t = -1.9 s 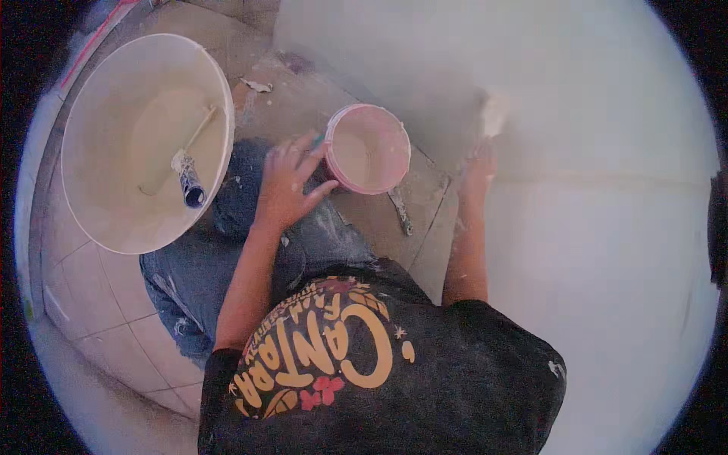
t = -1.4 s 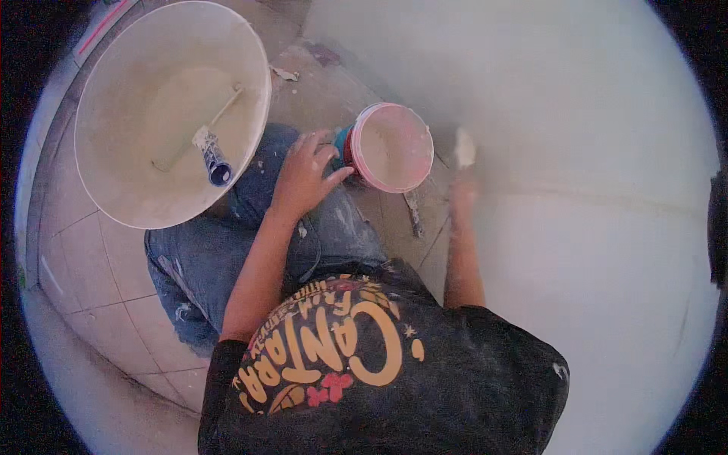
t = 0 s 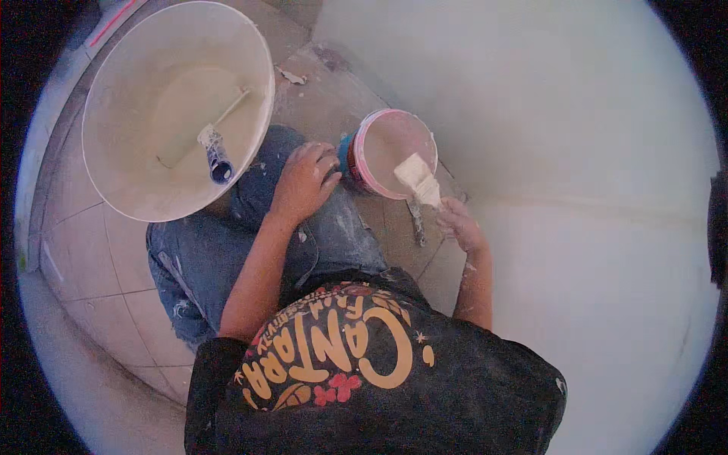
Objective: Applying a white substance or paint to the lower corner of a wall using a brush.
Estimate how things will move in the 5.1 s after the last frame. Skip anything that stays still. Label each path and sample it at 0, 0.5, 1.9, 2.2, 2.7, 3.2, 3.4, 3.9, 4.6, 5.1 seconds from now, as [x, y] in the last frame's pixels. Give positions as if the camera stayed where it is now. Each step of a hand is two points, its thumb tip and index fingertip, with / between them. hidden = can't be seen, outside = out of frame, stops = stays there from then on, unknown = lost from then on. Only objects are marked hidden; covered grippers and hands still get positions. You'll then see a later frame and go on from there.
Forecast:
paint-covered flat brush: [423, 185] [436, 174] [443, 147] [444, 143] [449, 162] [435, 157] [439, 153] [452, 180] [512, 165] [454, 179]
small pink and blue paint bucket: [390, 155] [390, 155] [392, 154] [373, 132] [377, 135] [365, 123] [367, 126] [372, 140] [371, 141] [353, 142]
left hand: [334, 176]/[332, 162] [339, 178]/[337, 164] [358, 186]/[365, 160] [359, 178]/[352, 160] [357, 177]/[352, 159] [354, 172]/[348, 159] [351, 172]/[347, 158] [351, 180]/[349, 161] [350, 179]/[350, 163] [330, 184]/[329, 165]
right hand: [440, 208]/[436, 204] [450, 197]/[454, 192] [441, 154]/[433, 161] [449, 149]/[440, 153] [455, 174]/[444, 176] [437, 161]/[428, 165] [441, 159]/[432, 163] [456, 189]/[447, 195] [497, 186]/[490, 183] [444, 191]/[441, 191]

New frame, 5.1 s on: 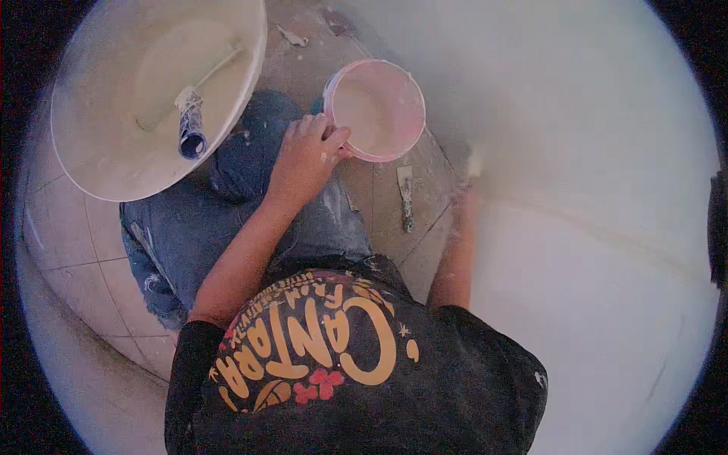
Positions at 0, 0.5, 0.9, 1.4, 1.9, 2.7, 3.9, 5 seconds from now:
paint-covered flat brush: [472, 168] [466, 178] [521, 174] [504, 196] [499, 203] [463, 174] [531, 159] [504, 134]
small pink and blue paint bucket: [374, 110] [386, 111] [398, 110] [408, 113] [388, 108] [379, 91] [393, 116] [409, 166]
left hand: [339, 154]/[342, 132] [371, 152]/[374, 130] [364, 152]/[366, 129] [367, 152]/[370, 130] [360, 150]/[363, 128] [361, 144]/[351, 122] [362, 148]/[364, 125] [386, 169]/[388, 137]
right hand: [459, 178]/[456, 177] [478, 199]/[476, 199] [510, 198]/[512, 194] [471, 195]/[474, 193] [484, 206]/[490, 202] [468, 181]/[459, 182] [521, 189]/[518, 182] [487, 149]/[489, 147]

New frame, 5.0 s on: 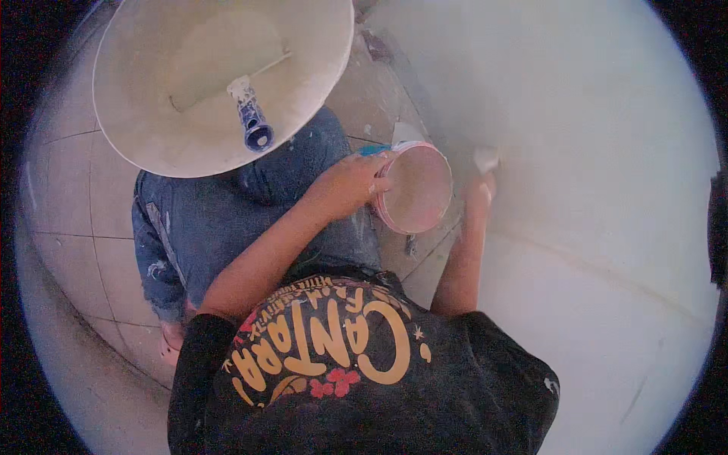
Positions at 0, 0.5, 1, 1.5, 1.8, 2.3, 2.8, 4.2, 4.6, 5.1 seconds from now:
paint-covered flat brush: [486, 163] [483, 145] [469, 149] [495, 134] [520, 136] [479, 102] [468, 95] [512, 64] [434, 187] [406, 189]
left hand: [389, 188]/[391, 160] [390, 191]/[395, 162] [389, 187]/[392, 161] [396, 185]/[399, 155] [395, 182]/[398, 156] [398, 184]/[400, 158] [407, 184]/[407, 159] [402, 190]/[408, 164] [394, 185]/[397, 159] [376, 186]/[388, 167]
right hand: [470, 175]/[472, 174] [469, 164]/[471, 159] [480, 157]/[484, 159] [499, 144]/[513, 135] [526, 151]/[553, 144] [485, 108]/[498, 99] [477, 103]/[482, 96] [519, 85]/[520, 73] [447, 190]/[448, 187] [421, 189]/[418, 185]

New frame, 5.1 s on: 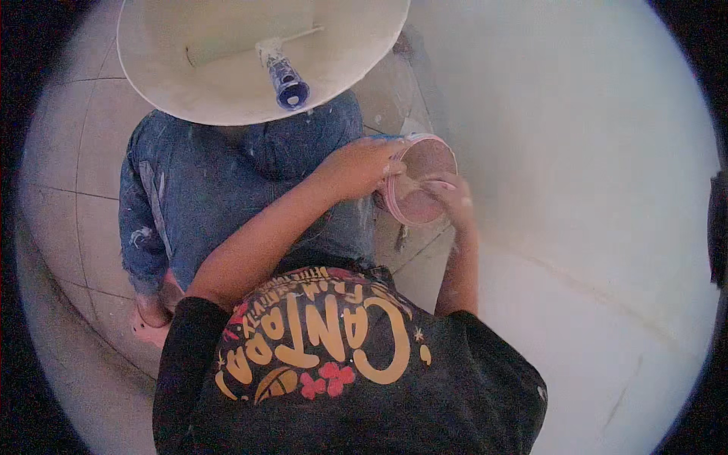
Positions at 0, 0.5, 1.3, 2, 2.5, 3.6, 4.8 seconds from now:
paint-covered flat brush: [416, 185] [496, 195] [508, 55] [513, 54] [530, 64] [479, 181] [440, 157]
small pink and blue paint bucket: [416, 179] [423, 179] hidden hidden hidden [435, 172] [435, 172]
left hand: [390, 176]/[404, 159] [391, 183]/[404, 166] [413, 183]/[416, 170] [424, 195]/[430, 182] [427, 202]/[440, 185] [387, 141]/[386, 128] [377, 143]/[376, 134]
right hand: [431, 188]/[428, 184] [526, 210]/[516, 204] [505, 56]/[507, 58] [519, 57]/[519, 58] [527, 75]/[530, 65] [490, 211]/[484, 204] [442, 160]/[436, 153]

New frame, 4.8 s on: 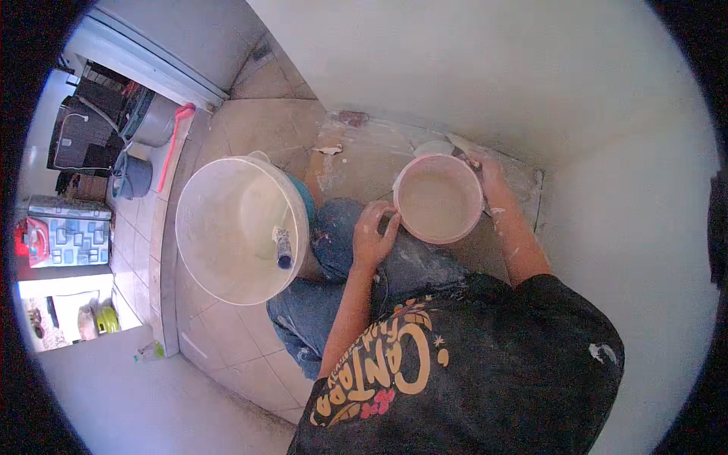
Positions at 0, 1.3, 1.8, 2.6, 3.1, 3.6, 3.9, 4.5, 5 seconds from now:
paint-covered flat brush: [469, 151] [470, 133] [479, 170] [457, 193] [491, 179] [484, 187] [502, 185] [510, 183] [495, 172]
left hand: [397, 216]/[391, 211] [393, 216]/[387, 214] [408, 209]/[393, 195] [410, 205]/[396, 194] [407, 205]/[393, 194] [412, 207]/[394, 198] stops
right hand: [471, 151]/[463, 152] [481, 139]/[473, 145] [506, 182]/[495, 173] [466, 184]/[470, 176] [520, 189]/[513, 187] [511, 186]/[510, 187] [529, 183]/[533, 187] [540, 180]/[546, 188] [526, 177]/[520, 170]

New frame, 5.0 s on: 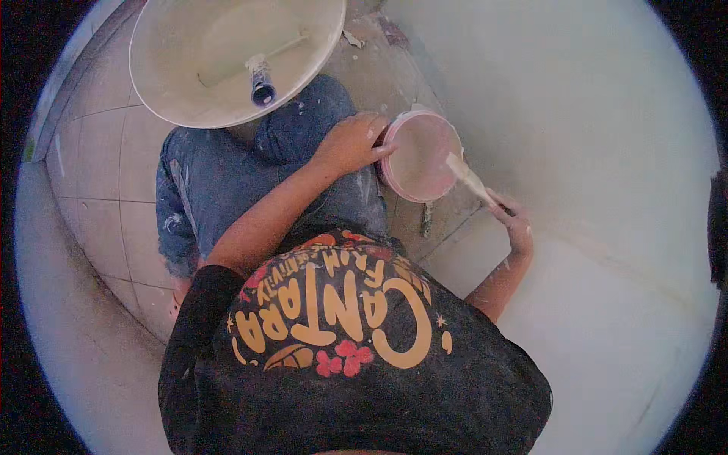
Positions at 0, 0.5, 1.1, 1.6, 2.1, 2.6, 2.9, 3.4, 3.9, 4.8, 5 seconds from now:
paint-covered flat brush: [471, 180] [468, 189] [505, 166] [491, 179] [450, 143] [463, 131] [452, 135] [436, 141] [455, 129] [427, 106] [425, 87]
small pink and blue paint bucket: [419, 156] [422, 156] [423, 156] [428, 156] [436, 167] [416, 168] [422, 175] [375, 162] [352, 159] [369, 162] [347, 157]
left hand: [394, 148]/[383, 123] [395, 144]/[383, 119] [396, 137]/[384, 124] [398, 149]/[385, 135] [386, 165]/[379, 144] [344, 166]/[344, 143] [347, 162]/[348, 139] [292, 135]/[297, 112] [270, 136]/[273, 119] [295, 133]/[299, 121] [267, 134]/[267, 123]
right hand: [492, 205]/[490, 196] [484, 222]/[487, 200] [520, 202]/[512, 194] [493, 194]/[485, 195] [451, 149]/[440, 156] [454, 135]/[443, 141] [436, 140]/[432, 144] [429, 147]/[421, 151] [440, 134]/[430, 142] [424, 111]/[419, 116] [411, 87]/[403, 93]

